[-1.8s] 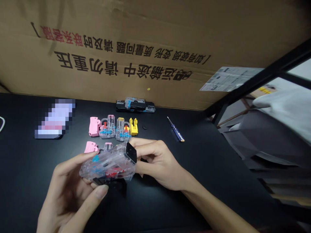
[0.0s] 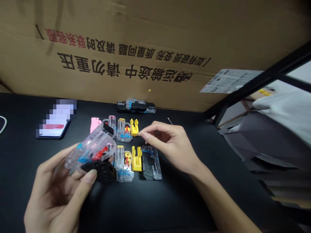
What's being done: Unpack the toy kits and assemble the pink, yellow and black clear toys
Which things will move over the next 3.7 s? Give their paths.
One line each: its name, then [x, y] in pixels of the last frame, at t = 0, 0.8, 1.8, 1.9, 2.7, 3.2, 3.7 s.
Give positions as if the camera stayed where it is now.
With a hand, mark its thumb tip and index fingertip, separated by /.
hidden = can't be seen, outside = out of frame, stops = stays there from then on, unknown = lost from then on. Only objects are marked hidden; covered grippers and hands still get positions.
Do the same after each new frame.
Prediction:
clear toy body with black cap and red trigger: [92, 150] [71, 143] stops
black plastic toy grip: [101, 172] [88, 166] stops
small black rubber ring: hidden hidden hidden hidden [119, 133] [148, 134] [146, 135]
left hand: [91, 163]/[75, 148] [78, 158]/[54, 142] [81, 158]/[54, 143] [80, 158]/[54, 143] [80, 158]/[50, 143] [82, 157]/[52, 141] [81, 157]/[54, 141]
right hand: [140, 134]/[138, 137] [116, 137]/[116, 142] [116, 139]/[115, 141] [116, 139]/[115, 141] [118, 133]/[120, 132] [151, 131]/[152, 134] [148, 136]/[147, 138]

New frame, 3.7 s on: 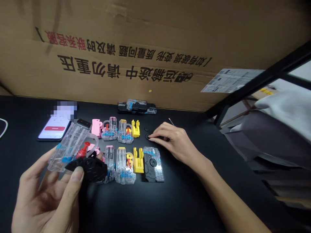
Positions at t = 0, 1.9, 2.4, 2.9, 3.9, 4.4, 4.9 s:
clear toy body with black cap and red trigger: [72, 147] [72, 147] [73, 147] [82, 154] [100, 168] [97, 167] [97, 168]
black plastic toy grip: [90, 169] [90, 169] [91, 169] [99, 171] [113, 175] [111, 178] [111, 177]
left hand: [83, 160]/[55, 144] [84, 158]/[57, 143] [90, 161]/[60, 146] unknown
right hand: [150, 138]/[149, 139] [149, 131]/[148, 131] [152, 130]/[151, 130] [154, 128]/[152, 129] [113, 181]/[117, 175] [117, 187]/[116, 183] [119, 179]/[112, 179]

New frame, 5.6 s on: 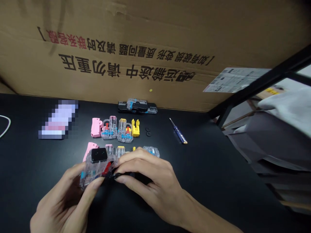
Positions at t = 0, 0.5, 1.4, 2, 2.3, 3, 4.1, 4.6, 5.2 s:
clear toy body with black cap and red trigger: [98, 167] [84, 169] [80, 169] [88, 174] [92, 177] [89, 168] [87, 168] [86, 168] [102, 172]
black plastic toy grip: [111, 173] [113, 168] [115, 168] [118, 174] [118, 172] [119, 181] [157, 132] stops
left hand: [97, 173]/[86, 167] [86, 171]/[80, 167] [94, 168]/[83, 164] [109, 173]/[92, 174] [109, 176]/[90, 167] [104, 165]/[96, 166] [101, 166]/[95, 162] [99, 164]/[99, 166] [101, 173]/[98, 161]
right hand: [118, 179]/[112, 178] [121, 175]/[117, 174] [120, 176]/[120, 152] [118, 187]/[109, 163] [118, 188]/[110, 158] [119, 207]/[112, 155] [155, 138]/[151, 122] [156, 139]/[152, 122] [130, 182]/[135, 148]

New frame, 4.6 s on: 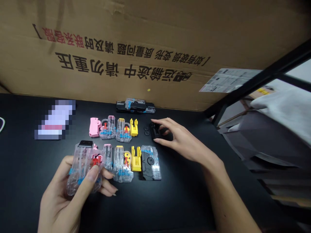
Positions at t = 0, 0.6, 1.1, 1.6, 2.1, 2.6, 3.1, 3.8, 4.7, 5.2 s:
clear toy body with black cap and red trigger: [85, 168] [101, 171] [107, 174] [146, 127] [144, 129] stops
left hand: [98, 164]/[98, 166] [100, 173]/[98, 160] [112, 183]/[108, 173] [104, 174]/[102, 159] [100, 172]/[98, 160] [99, 171]/[97, 159] [98, 170]/[97, 159] stops
right hand: [154, 138]/[150, 121] [129, 181]/[134, 147] [114, 187]/[116, 164] [144, 138]/[148, 123] [144, 140]/[145, 126] [143, 141]/[145, 127] [142, 141]/[144, 127] [142, 141]/[145, 128] [143, 140]/[145, 127] [148, 134]/[149, 123]

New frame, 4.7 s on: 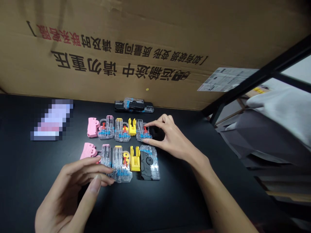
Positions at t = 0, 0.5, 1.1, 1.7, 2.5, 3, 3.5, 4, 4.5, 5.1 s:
black plastic toy grip: [155, 133] [155, 133] [154, 129] stops
right hand: [142, 140]/[143, 126] [146, 134]/[148, 122] [153, 125]/[152, 123] [152, 124]/[151, 121] [152, 124]/[150, 121] [154, 123]/[153, 119] [158, 121]/[156, 117] stops

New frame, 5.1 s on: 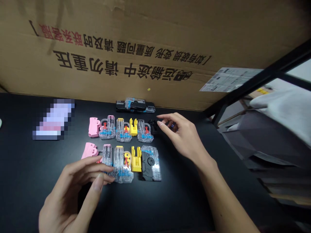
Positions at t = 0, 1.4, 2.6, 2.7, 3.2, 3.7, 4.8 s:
clear toy with black side cover: [151, 163] [151, 163] [152, 165] [152, 165] [154, 166] [154, 165] [104, 173]
left hand: [98, 170]/[98, 159] [96, 170]/[97, 159] [97, 169]/[95, 160] [97, 169]/[95, 160] [94, 170]/[93, 160] [80, 170]/[78, 166] [81, 179]/[86, 194]
right hand: [158, 122]/[156, 119] [145, 163]/[142, 137] [143, 183]/[141, 146] [144, 183]/[142, 145] [146, 186]/[144, 145] [148, 184]/[147, 147] [94, 205]/[96, 143]

